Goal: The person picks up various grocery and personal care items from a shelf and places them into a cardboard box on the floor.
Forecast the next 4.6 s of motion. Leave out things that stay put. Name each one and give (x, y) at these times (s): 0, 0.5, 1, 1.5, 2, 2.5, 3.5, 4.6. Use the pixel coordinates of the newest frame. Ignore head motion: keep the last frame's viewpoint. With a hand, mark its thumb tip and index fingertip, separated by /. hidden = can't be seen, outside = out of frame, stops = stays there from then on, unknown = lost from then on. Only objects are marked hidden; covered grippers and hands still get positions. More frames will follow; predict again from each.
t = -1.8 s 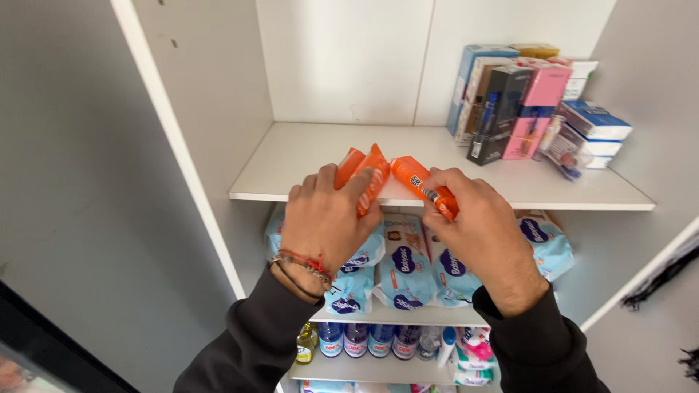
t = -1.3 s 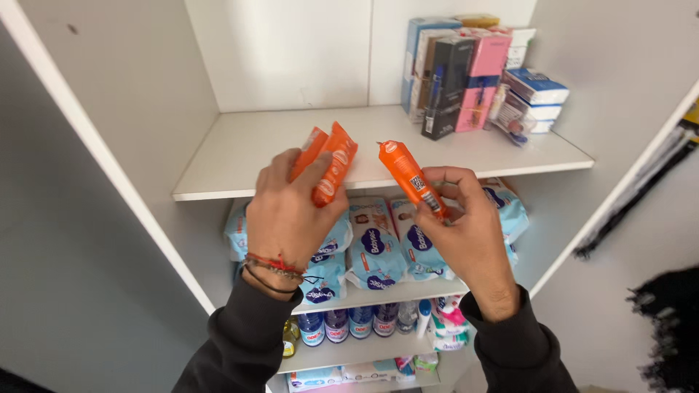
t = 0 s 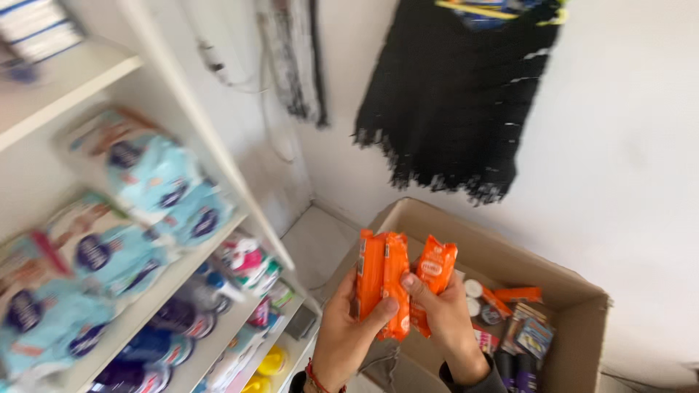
pair of orange wipe packets: (382, 282) (480, 259) (478, 292) (476, 278) (475, 273) (485, 264) hidden hidden
single orange wipe packet: (433, 277) (515, 279) (500, 317) (496, 319) (508, 310) (508, 290) hidden hidden
left hand: (392, 297)/(377, 251) (488, 275)/(470, 254) (489, 305)/(478, 298) (488, 279)/(480, 278) (482, 273)/(474, 276) (483, 281)/(483, 283) (347, 269)/(359, 271) outside
right hand: (406, 276)/(406, 273) (503, 273)/(498, 274) (500, 303)/(491, 302) (503, 317)/(494, 322) (512, 305)/(506, 311) (502, 296)/(493, 296) (349, 249)/(339, 254) outside

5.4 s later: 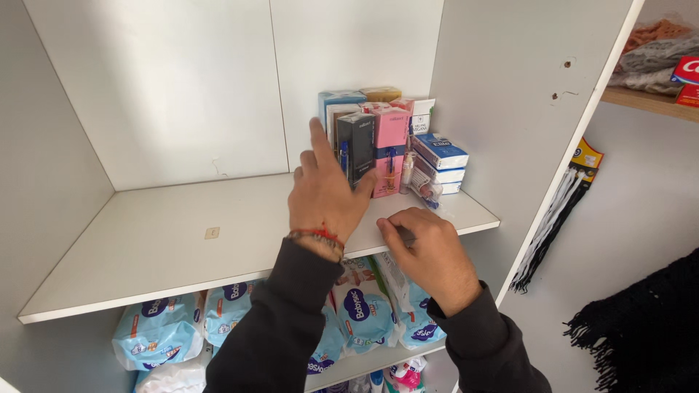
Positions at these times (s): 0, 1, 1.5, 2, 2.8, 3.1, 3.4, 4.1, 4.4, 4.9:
black perfume box: (357, 148) (323, 175) (317, 171) (312, 169) (282, 164) (283, 164) (283, 163) (280, 163) (280, 163) (296, 174)
pink perfume box: (390, 151) (389, 147) (359, 173) (338, 171) (310, 169) (311, 170) (311, 169) (306, 167) (308, 167) (328, 175)
red and white striped perfume box: hidden (371, 130) (371, 130) (371, 130) (378, 138) (379, 139) (379, 142) (365, 158) (366, 166) (367, 188)
left hand: (375, 173)/(316, 128) (344, 198)/(309, 171) (343, 179)/(310, 163) (360, 215)/(308, 172) (321, 211)/(271, 174) (321, 209)/(271, 173) (321, 208)/(271, 173) (319, 205)/(268, 169) (319, 204)/(267, 169) (343, 225)/(298, 181)
right hand: (384, 221)/(384, 226) (376, 141)/(415, 99) (352, 172)/(378, 118) (336, 182)/(362, 135) (379, 128)/(389, 95) (381, 130)/(393, 101) (380, 135)/(398, 102) (344, 180)/(380, 140) (347, 192)/(378, 155) (356, 218)/(361, 183)

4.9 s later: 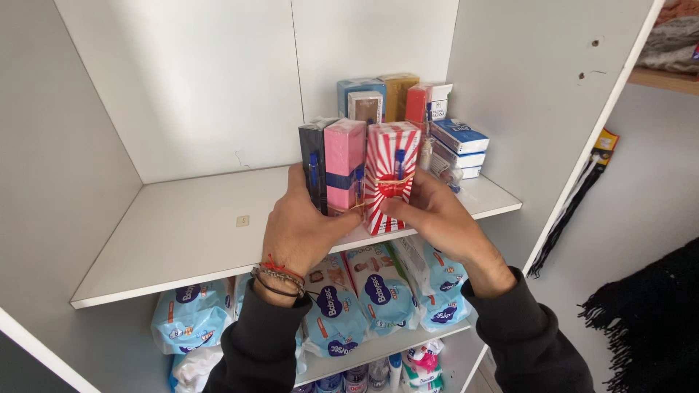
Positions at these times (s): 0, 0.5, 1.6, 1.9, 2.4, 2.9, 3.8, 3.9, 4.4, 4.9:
black perfume box: (316, 166) (361, 211) outside outside outside outside outside outside outside outside
pink perfume box: (345, 167) (399, 221) outside outside outside outside outside outside outside outside
red and white striped perfume box: (391, 178) (460, 243) outside outside outside outside outside outside outside outside
left hand: (364, 215)/(317, 173) (410, 280)/(374, 217) outside outside outside outside outside outside outside outside
right hand: (375, 208)/(378, 173) (444, 266)/(451, 225) outside outside outside outside outside outside outside outside

